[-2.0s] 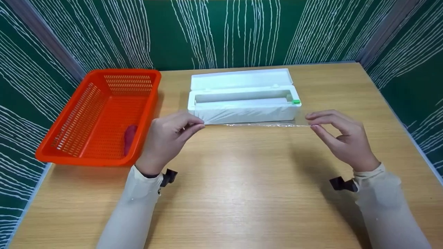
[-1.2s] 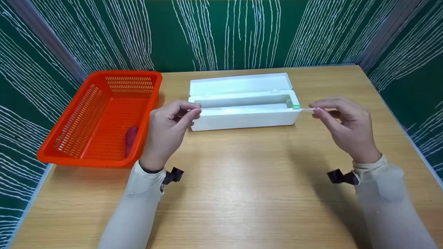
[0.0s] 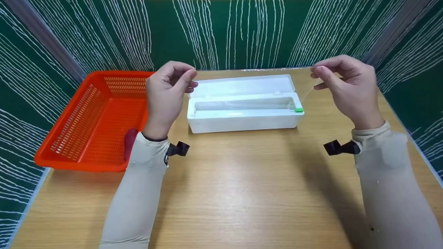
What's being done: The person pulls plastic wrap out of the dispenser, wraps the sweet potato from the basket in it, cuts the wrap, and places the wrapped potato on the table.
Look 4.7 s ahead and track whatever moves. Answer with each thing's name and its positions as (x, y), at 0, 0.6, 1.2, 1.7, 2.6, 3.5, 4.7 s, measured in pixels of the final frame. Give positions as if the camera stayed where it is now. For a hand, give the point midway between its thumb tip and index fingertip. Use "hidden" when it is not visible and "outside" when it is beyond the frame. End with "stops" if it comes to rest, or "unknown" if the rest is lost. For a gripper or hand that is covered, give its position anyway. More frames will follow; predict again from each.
clear plastic wrap sheet: (251, 89) (252, 85) (256, 100) (257, 137) (251, 161) stops
left hand: (204, 68) (204, 64) (207, 91) (211, 150) (216, 193) stops
right hand: (324, 67) (330, 62) (341, 88) (334, 136) (313, 179) (304, 185) (303, 184)

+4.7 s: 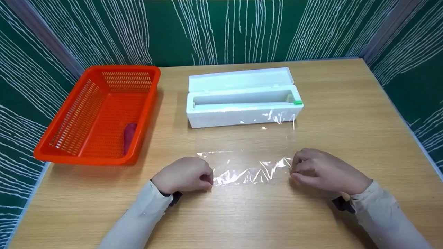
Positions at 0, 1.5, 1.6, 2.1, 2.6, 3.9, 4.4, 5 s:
left hand: (218, 185) (225, 132) (222, 130) (220, 128) (221, 128) (215, 125) (201, 119) (176, 114)
right hand: (302, 176) (285, 124) (285, 124) (291, 125) (289, 129) (297, 164) stops

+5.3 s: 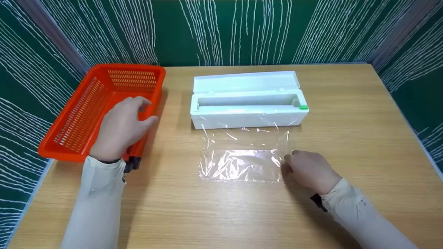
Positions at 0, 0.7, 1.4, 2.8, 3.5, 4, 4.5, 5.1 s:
purple-red sweet potato: (133, 136) (133, 136) (133, 136) (133, 133) (129, 110) (134, 88) (166, 83) (227, 120)
left hand: (163, 111) (149, 104) (149, 118) (149, 126) (144, 104) (145, 80) (174, 79) (231, 115)

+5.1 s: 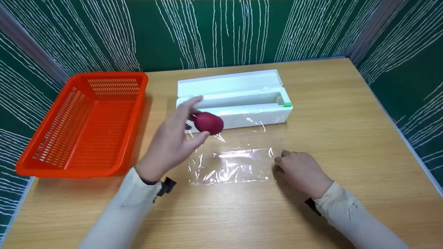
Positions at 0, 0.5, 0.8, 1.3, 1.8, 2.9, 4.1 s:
clear plastic wrap sheet: (234, 152) (242, 157) (243, 159) (244, 158) (246, 159) (247, 156) (246, 154)
purple-red sweet potato: (208, 123) (234, 139) (238, 144) (237, 143) (239, 146) (242, 147) (242, 146)
left hand: (215, 117) (240, 138) (242, 144) (241, 142) (244, 143) (247, 148) (246, 147)
right hand: (290, 166) (289, 167) (289, 167) (289, 167) (288, 167) (287, 170) (281, 171)

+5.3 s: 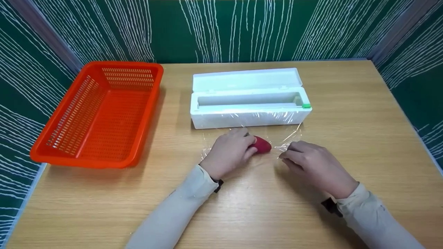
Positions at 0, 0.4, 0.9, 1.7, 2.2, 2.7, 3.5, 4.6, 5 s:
clear plastic wrap sheet: (264, 137) (264, 137) (264, 136) (266, 135) (267, 136) (261, 138) (252, 137) (250, 132) (249, 132)
purple-red sweet potato: (260, 145) (259, 147) (257, 145) (255, 146) (255, 145) (253, 144) (245, 143) (248, 138) (247, 140)
left hand: (265, 147) (267, 158) (260, 148) (261, 144) (261, 141) (261, 139) (260, 133) (249, 141) (246, 135)
right hand: (292, 159) (293, 155) (294, 148) (293, 132) (292, 131) (280, 146) (262, 142) (262, 138) (260, 137)

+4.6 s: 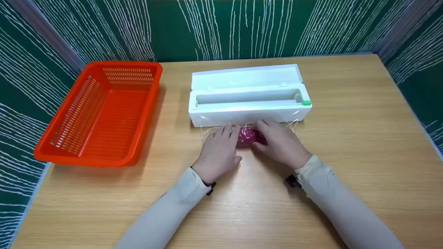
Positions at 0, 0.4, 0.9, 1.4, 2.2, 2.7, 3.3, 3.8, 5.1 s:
clear plastic wrap sheet: (247, 131) (246, 131) (245, 130) (248, 131) (255, 129) (261, 129) (274, 132) stops
purple-red sweet potato: (247, 136) (247, 137) (245, 135) (249, 135) (253, 133) (258, 132) (270, 131) stops
left hand: (248, 140) (245, 134) (243, 125) (251, 130) (258, 134) (259, 132) (263, 121) (298, 107) (319, 103)
right hand: (262, 136) (260, 135) (260, 136) (260, 135) (268, 127) (307, 103) (324, 101) (316, 104) (314, 105)

